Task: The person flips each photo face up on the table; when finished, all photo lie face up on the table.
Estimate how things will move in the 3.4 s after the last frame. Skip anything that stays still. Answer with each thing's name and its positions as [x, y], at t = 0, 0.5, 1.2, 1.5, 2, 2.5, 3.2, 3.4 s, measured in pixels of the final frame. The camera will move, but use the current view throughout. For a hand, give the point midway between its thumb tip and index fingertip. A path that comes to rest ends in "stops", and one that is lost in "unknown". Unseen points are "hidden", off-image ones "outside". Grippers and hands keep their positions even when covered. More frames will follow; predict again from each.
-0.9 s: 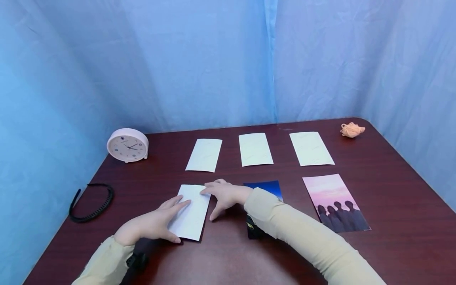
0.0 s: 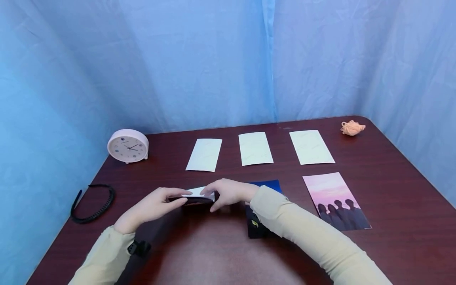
steak dish photo: [197, 196] [189, 181] [195, 172] [199, 161] [200, 156] [194, 165] [191, 184] [189, 196]
left hand: [194, 197] [184, 176] [182, 176] [183, 174] [185, 172] [174, 173] [172, 168] [175, 168]
right hand: [209, 202] [207, 179] [213, 165] [218, 160] [219, 160] [228, 155] [228, 157] [224, 160]

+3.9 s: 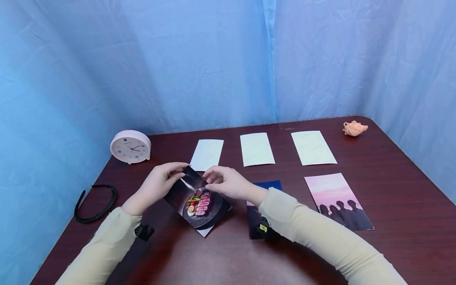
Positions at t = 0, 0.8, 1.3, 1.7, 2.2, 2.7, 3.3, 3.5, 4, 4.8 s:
steak dish photo: [197, 200] [198, 202] [198, 197] [196, 189] [194, 188] [194, 193] [195, 196] [195, 198] [194, 205] [194, 209]
left hand: [191, 169] [187, 160] [172, 161] [177, 173] [180, 178] [181, 181] [183, 184] [185, 186] [186, 193] [188, 198]
right hand: [209, 182] [209, 191] [210, 187] [212, 181] [210, 180] [212, 185] [213, 187] [214, 189] [214, 195] [216, 198]

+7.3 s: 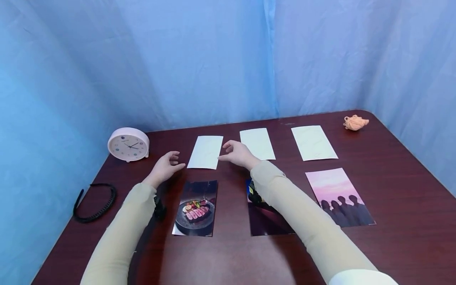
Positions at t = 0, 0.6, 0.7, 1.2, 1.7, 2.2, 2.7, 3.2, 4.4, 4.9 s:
business group photo: [205, 152] [205, 152] [205, 152] [205, 151] [206, 153] [207, 149] [210, 150] [204, 148] [214, 143] [218, 135]
left hand: [186, 158] [193, 159] [195, 159] [199, 161] [202, 163] [202, 160] [201, 154] [197, 146] stops
right hand: [225, 152] [219, 158] [218, 159] [218, 161] [218, 161] [221, 158] [225, 153] [223, 151] [233, 140] [237, 137]

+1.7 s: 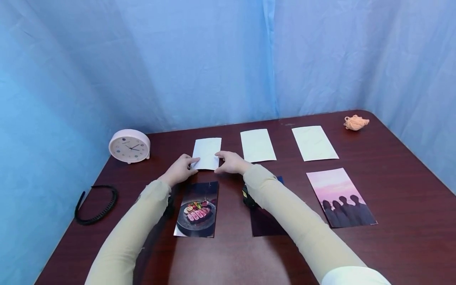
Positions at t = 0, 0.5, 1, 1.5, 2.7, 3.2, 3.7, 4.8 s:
business group photo: [207, 154] [208, 150] [211, 150] [205, 149] [215, 144] [219, 135] [215, 136] [205, 152]
left hand: [202, 163] [203, 161] [202, 155] [198, 147] [198, 146] [200, 149] [202, 148] [186, 146]
right hand: [219, 162] [222, 159] [226, 153] [224, 152] [234, 141] [238, 138] [234, 141] [248, 141]

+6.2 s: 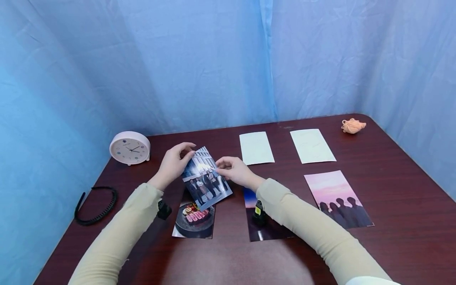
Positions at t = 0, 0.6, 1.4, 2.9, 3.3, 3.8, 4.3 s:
business group photo: [205, 178] [207, 165] [208, 156] [210, 150] [208, 154] stops
left hand: [199, 149] [185, 144] [198, 157] [200, 154] [199, 158] stops
right hand: [219, 168] [223, 159] [226, 152] [228, 153] [226, 158] stops

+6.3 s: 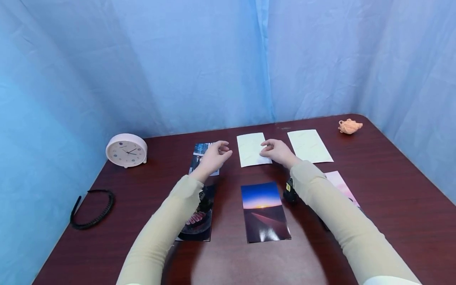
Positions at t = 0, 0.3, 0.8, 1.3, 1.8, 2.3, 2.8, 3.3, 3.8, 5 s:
left hand: [234, 147] [240, 147] [245, 150] [246, 155] [247, 158] [249, 158] [250, 159] [248, 160] [244, 153] [238, 145]
right hand: [264, 149] [267, 149] [267, 151] [265, 152] [264, 155] [263, 156] [264, 159] [262, 156] [263, 142] [269, 135]

